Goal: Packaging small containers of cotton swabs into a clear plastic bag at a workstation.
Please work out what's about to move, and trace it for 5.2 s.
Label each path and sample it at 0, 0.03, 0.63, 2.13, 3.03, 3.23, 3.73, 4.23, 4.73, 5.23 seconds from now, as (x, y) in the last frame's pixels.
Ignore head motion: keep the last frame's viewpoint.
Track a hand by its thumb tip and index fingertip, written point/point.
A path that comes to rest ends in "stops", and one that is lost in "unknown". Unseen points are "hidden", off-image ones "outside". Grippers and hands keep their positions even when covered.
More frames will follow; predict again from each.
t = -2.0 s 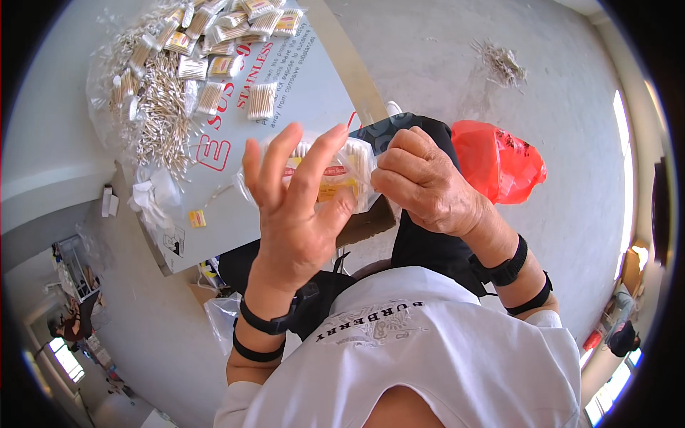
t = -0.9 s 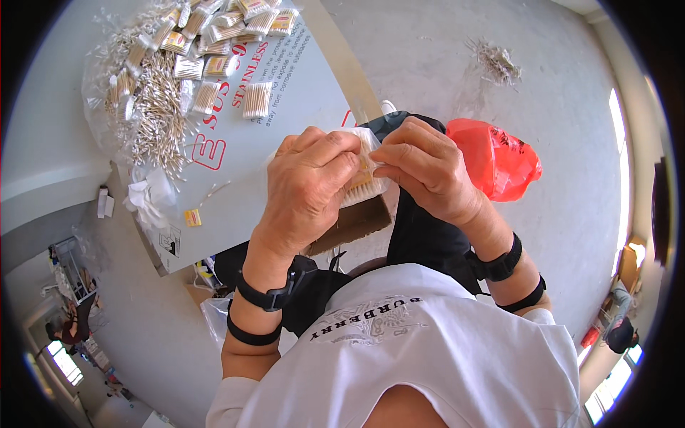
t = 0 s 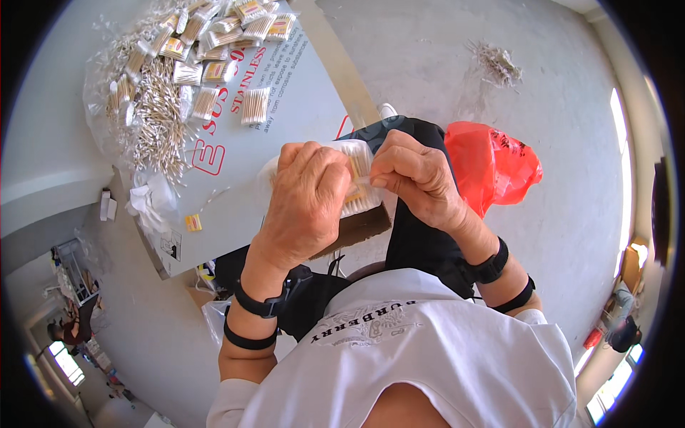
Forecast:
left hand: (344, 186)/(345, 176) (344, 187)/(344, 175) (342, 182)/(337, 183) (346, 179)/(342, 178) (328, 195)/(323, 174) (326, 194)/(325, 174) (353, 222)/(325, 137) (325, 212)/(307, 169) (276, 180)/(270, 159) (244, 212)/(245, 196)
right hand: (372, 180)/(377, 178) (372, 180)/(377, 177) (372, 180)/(374, 175) (400, 169)/(399, 168) (361, 180)/(368, 172) (364, 178)/(370, 172) (364, 180)/(371, 172) (365, 177)/(372, 169) (369, 169)/(374, 166) (367, 171)/(372, 167)

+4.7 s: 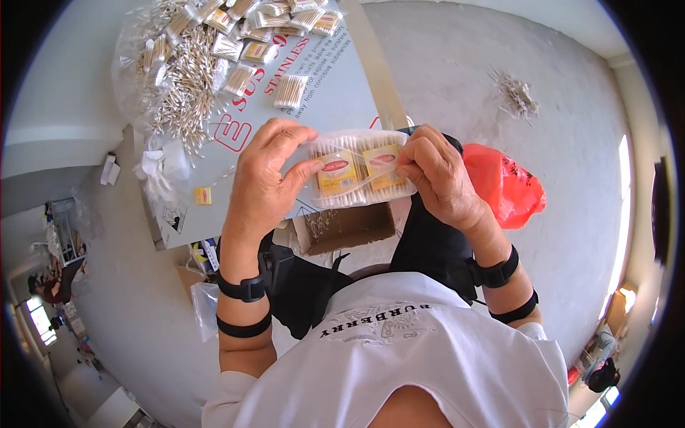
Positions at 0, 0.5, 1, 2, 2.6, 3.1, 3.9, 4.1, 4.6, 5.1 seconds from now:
left hand: (314, 159)/(314, 137) (278, 183)/(286, 165) (303, 193)/(289, 183) (296, 180)/(302, 171) (360, 203)/(347, 176) (352, 189)/(352, 185) (349, 189)/(352, 182) (350, 189)/(355, 178) (354, 185)/(359, 179) (355, 179)/(355, 175)
right hand: (402, 165)/(409, 162) (400, 167)/(407, 162) (412, 160)/(419, 155) (400, 166)/(414, 157) (405, 169)/(416, 164) (387, 195)/(382, 141) (409, 206)/(405, 158) (397, 219)/(395, 176) (392, 212)/(384, 161) (406, 196)/(401, 168)

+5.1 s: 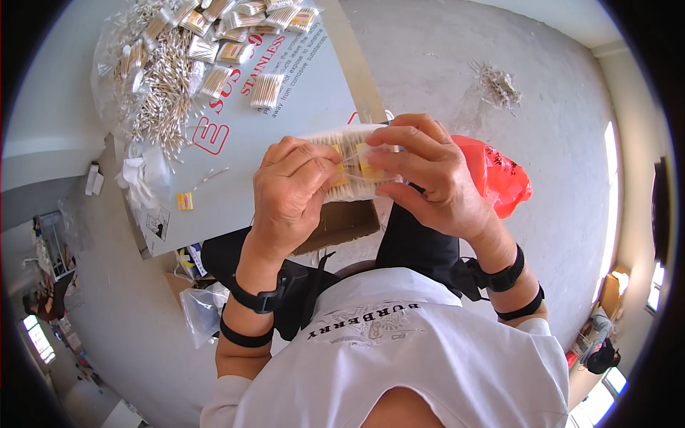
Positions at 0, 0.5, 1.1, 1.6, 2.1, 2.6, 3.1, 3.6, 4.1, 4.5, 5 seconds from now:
left hand: (332, 177)/(331, 173) (331, 173)/(330, 166) (330, 172)/(327, 171) (337, 182)/(339, 165) (326, 176)/(331, 173) (336, 178)/(340, 172) (331, 178)/(326, 180) (322, 178)/(322, 174) (294, 194)/(285, 178) (283, 194)/(272, 180) (279, 182)/(265, 180)
right hand: (384, 191)/(378, 163) (363, 174)/(358, 162) (358, 181)/(359, 159) (367, 186)/(361, 170) (367, 182)/(365, 168) (363, 172)/(365, 172) (358, 177)/(359, 166) (348, 185)/(356, 171) (359, 183)/(360, 169) stops

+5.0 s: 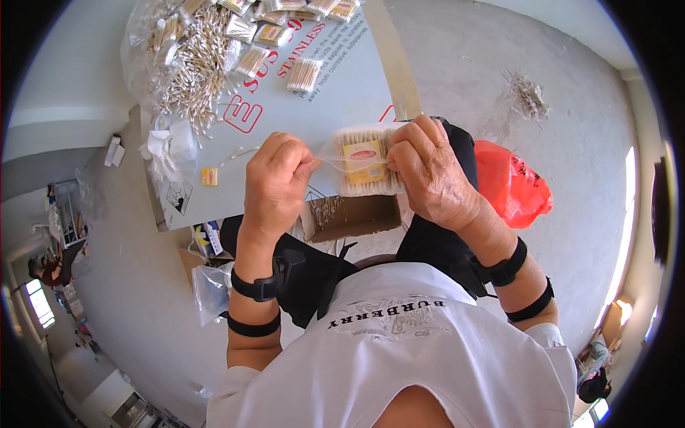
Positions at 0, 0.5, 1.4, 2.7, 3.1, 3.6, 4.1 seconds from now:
left hand: (315, 164)/(301, 159) (330, 167)/(327, 159) (331, 166)/(324, 164) (273, 163)/(274, 156) (331, 162)/(331, 156) (329, 165)/(328, 165) (331, 164)/(327, 161)
right hand: (398, 171)/(397, 159) (397, 173)/(399, 156) (360, 177)/(362, 155) (350, 162)/(357, 158) (354, 163)/(358, 155) (395, 184)/(399, 158) (383, 173)/(387, 162)

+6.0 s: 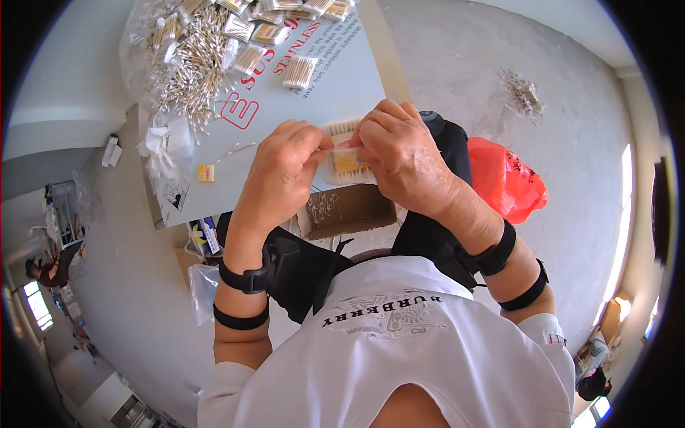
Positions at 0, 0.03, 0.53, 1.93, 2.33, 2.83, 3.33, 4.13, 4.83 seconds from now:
left hand: (317, 155)/(316, 150) (317, 155)/(316, 149) (326, 150)/(329, 145) (326, 158)/(329, 156) (322, 158)/(328, 154) (330, 167)/(337, 164) (335, 166)/(342, 158) (339, 158)/(348, 153) (339, 164)/(345, 159)
right hand: (369, 159)/(365, 148) (368, 159)/(364, 147) (365, 156)/(366, 148) (436, 157)/(444, 147) (432, 148)/(442, 144) (440, 168)/(434, 161) (379, 177)/(379, 154) (375, 163)/(381, 153) (390, 171)/(390, 155)

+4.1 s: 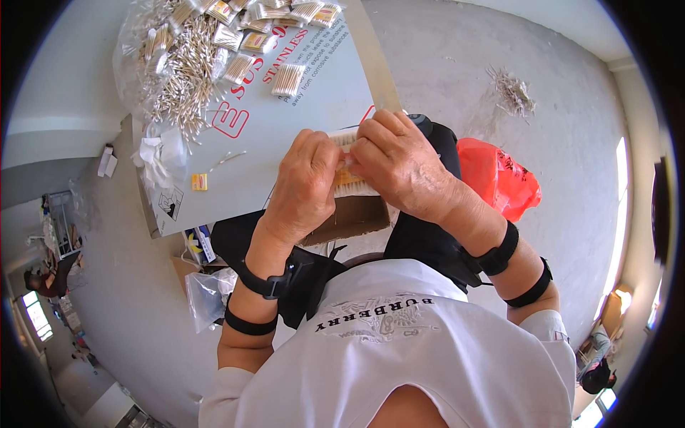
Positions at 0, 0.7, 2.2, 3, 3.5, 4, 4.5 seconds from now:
left hand: (327, 164)/(335, 159) (328, 171)/(333, 165) (310, 168)/(309, 169) (356, 164)/(354, 156) (351, 162)/(350, 159) (345, 161)/(350, 155) (347, 158)/(347, 153)
right hand: (362, 168)/(367, 158) (378, 176)/(376, 160) (376, 171)/(376, 158) (376, 168)/(375, 155) (429, 168)/(428, 142) (421, 174)/(415, 152) (408, 165)/(416, 158)

